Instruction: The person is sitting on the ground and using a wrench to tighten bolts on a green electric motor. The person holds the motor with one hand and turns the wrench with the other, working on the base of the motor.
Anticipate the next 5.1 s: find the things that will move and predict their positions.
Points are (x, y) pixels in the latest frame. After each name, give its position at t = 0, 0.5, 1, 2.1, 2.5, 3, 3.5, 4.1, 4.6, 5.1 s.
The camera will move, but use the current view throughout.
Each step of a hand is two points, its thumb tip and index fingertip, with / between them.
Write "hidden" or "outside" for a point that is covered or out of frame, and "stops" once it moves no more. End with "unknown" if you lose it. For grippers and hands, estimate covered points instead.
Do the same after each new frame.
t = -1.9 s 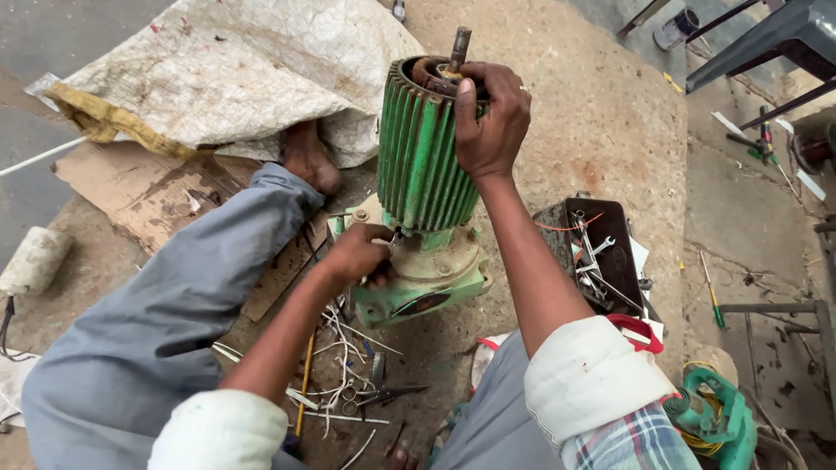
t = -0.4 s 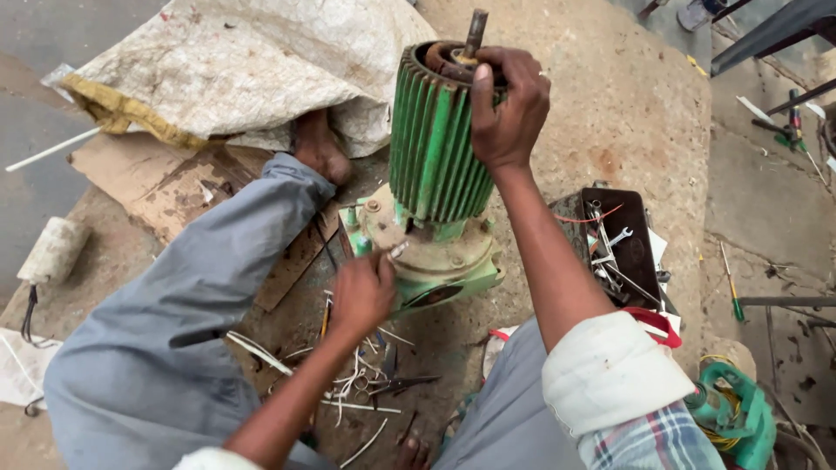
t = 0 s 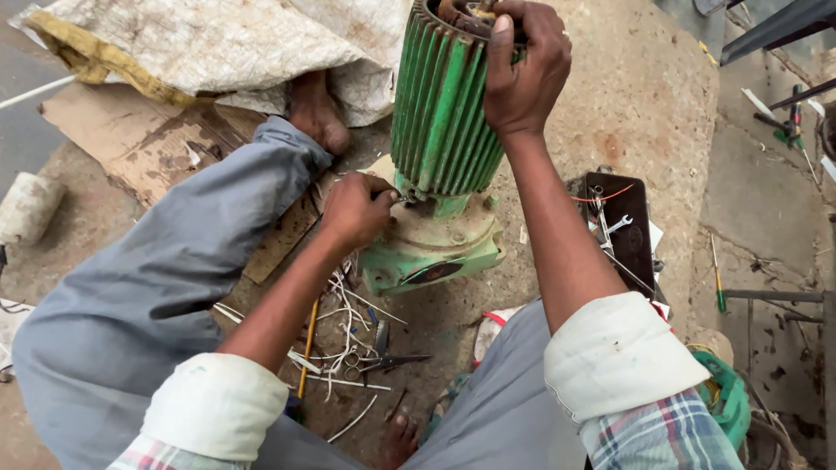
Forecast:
small silver wrench: (391, 200) (396, 209) (441, 235) (424, 238) (381, 230) (391, 210) (435, 262) (397, 219) (498, 283) (382, 204)
left hand: (397, 194)/(396, 192) (393, 200)/(397, 204) (443, 234)/(434, 212) (419, 223)/(413, 210) (393, 241)/(401, 228) (384, 213)/(397, 205) (430, 260)/(430, 245) (393, 218)/(403, 216) (487, 282)/(486, 278) (380, 204)/(385, 207)
right hand: (504, 19)/(500, 17) (504, 24)/(508, 28) (499, 34)/(518, 6) (520, 49)/(514, 47) (522, 45)/(519, 43) (524, 38)/(519, 47) (525, 36)/(515, 39) stops

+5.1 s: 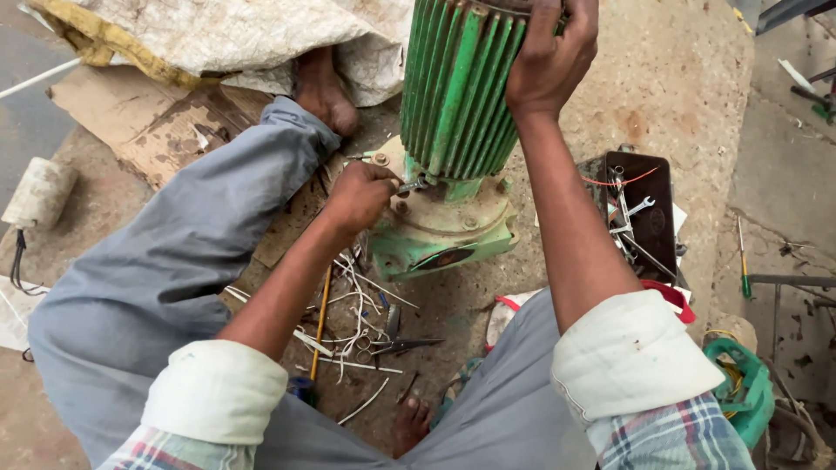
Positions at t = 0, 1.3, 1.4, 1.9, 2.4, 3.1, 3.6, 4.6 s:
small silver wrench: (397, 188) (389, 179) (392, 176) (518, 245) (397, 181) (405, 193) (498, 242) (438, 214)
left hand: (395, 188)/(401, 191) (383, 179)/(393, 179) (383, 173)/(392, 178) (508, 243)/(510, 252) (390, 185)/(395, 190) (405, 186)/(410, 198) (491, 226)/(489, 238) (436, 193)/(433, 185)

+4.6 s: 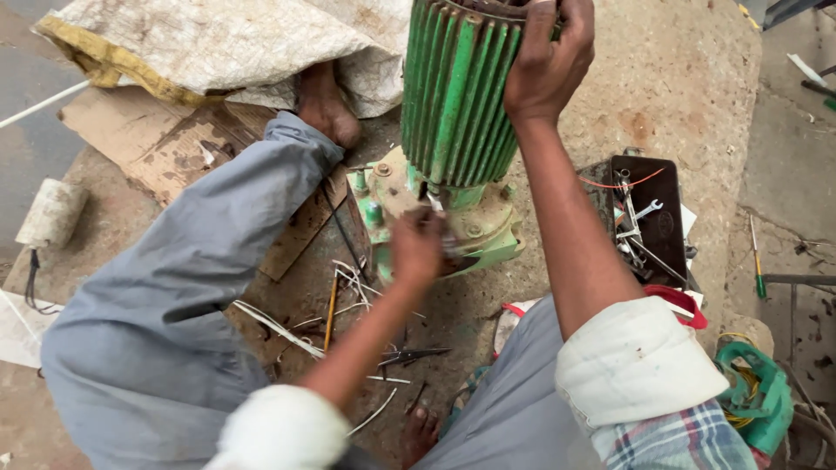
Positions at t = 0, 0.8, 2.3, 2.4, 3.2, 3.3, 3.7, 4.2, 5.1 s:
small silver wrench: (443, 227) (433, 276) (397, 199) (398, 198) (416, 239) (405, 214) (400, 200) (515, 272) (524, 268)
left hand: (440, 207)/(437, 199) (433, 280)/(429, 287) (390, 199)/(396, 207) (392, 197)/(399, 207) (410, 250)/(415, 248) (396, 220)/(403, 218) (394, 199)/(404, 217) (508, 277)/(503, 287) (516, 254)/(516, 257)

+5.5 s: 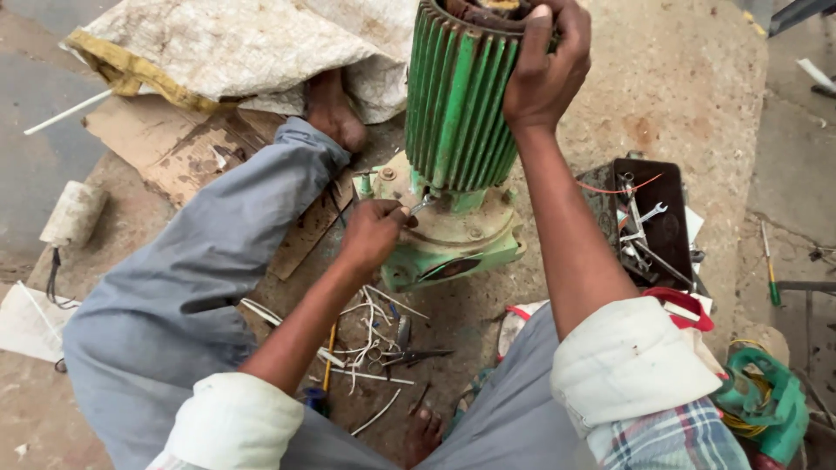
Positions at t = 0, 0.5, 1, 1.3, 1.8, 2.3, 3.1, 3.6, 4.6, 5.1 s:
small silver wrench: (410, 211) (456, 252) (404, 209) (408, 203) (541, 259) (414, 206) (507, 288) (405, 204) (414, 210) (451, 226)
left hand: (403, 214)/(408, 225) (460, 228)/(475, 234) (396, 218)/(399, 219) (399, 204)/(409, 216) (531, 255)/(526, 257) (411, 205)/(420, 217) (494, 284)/(491, 284) (405, 205)/(415, 216) (408, 211)/(416, 221) (453, 216)/(462, 218)

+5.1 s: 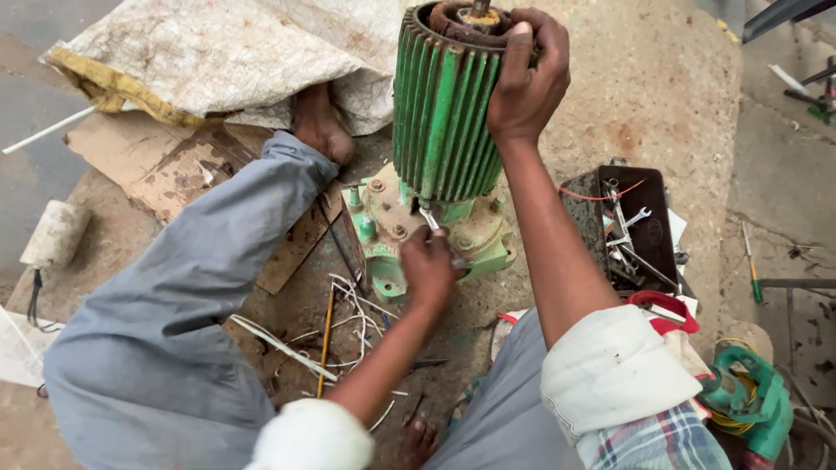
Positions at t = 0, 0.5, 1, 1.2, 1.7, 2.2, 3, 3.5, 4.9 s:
small silver wrench: (439, 235) (402, 221) (420, 235) (449, 230) (463, 261) (398, 218) (448, 236) (463, 210) (435, 231)
left hand: (440, 225)/(450, 227) (395, 226)/(398, 230) (420, 230)/(432, 230) (445, 231)/(447, 226) (452, 268)/(455, 264) (393, 216)/(395, 233) (464, 230)/(467, 239) (487, 216)/(495, 230) (437, 214)/(430, 207)
right hand: (527, 27)/(517, 20) (524, 26)/(513, 17) (524, 30)/(514, 21) (523, 32)/(515, 25) (525, 31)/(518, 25) (533, 26)/(531, 37) (539, 23)/(530, 38) (535, 14)/(527, 19) (526, 23)/(517, 15)

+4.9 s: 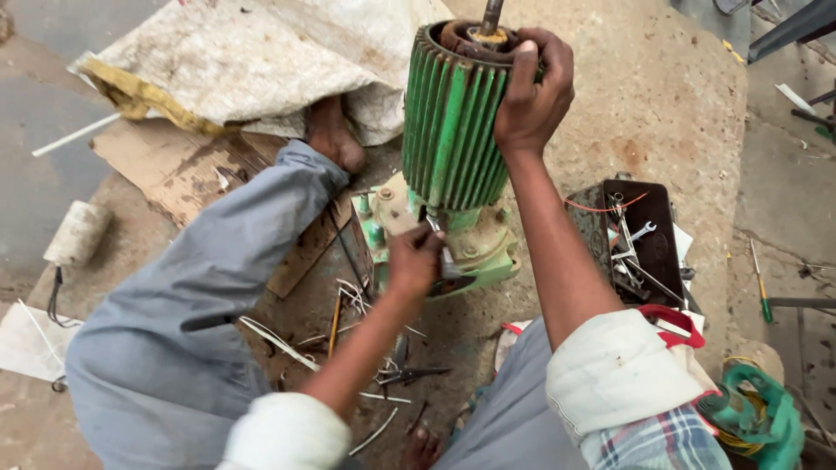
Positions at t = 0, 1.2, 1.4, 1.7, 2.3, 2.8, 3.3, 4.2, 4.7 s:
small silver wrench: (440, 240) (417, 223) (417, 222) (456, 243) (405, 228) (415, 221) (473, 230) (415, 222) (454, 237)
left hand: (443, 224)/(436, 217) (420, 222)/(424, 232) (418, 221)/(424, 232) (450, 225)/(455, 233) (403, 237)/(412, 233) (407, 222)/(420, 217) (485, 235)/(489, 233) (412, 221)/(420, 225) (453, 240)/(448, 226)
right hand: (533, 44)/(524, 36) (540, 45)/(525, 45) (538, 45)/(527, 51) (541, 44)/(528, 37) (544, 37)/(543, 54) (541, 32)/(552, 63) (551, 33)/(541, 48) (537, 41)/(544, 69) (540, 41)/(546, 66)

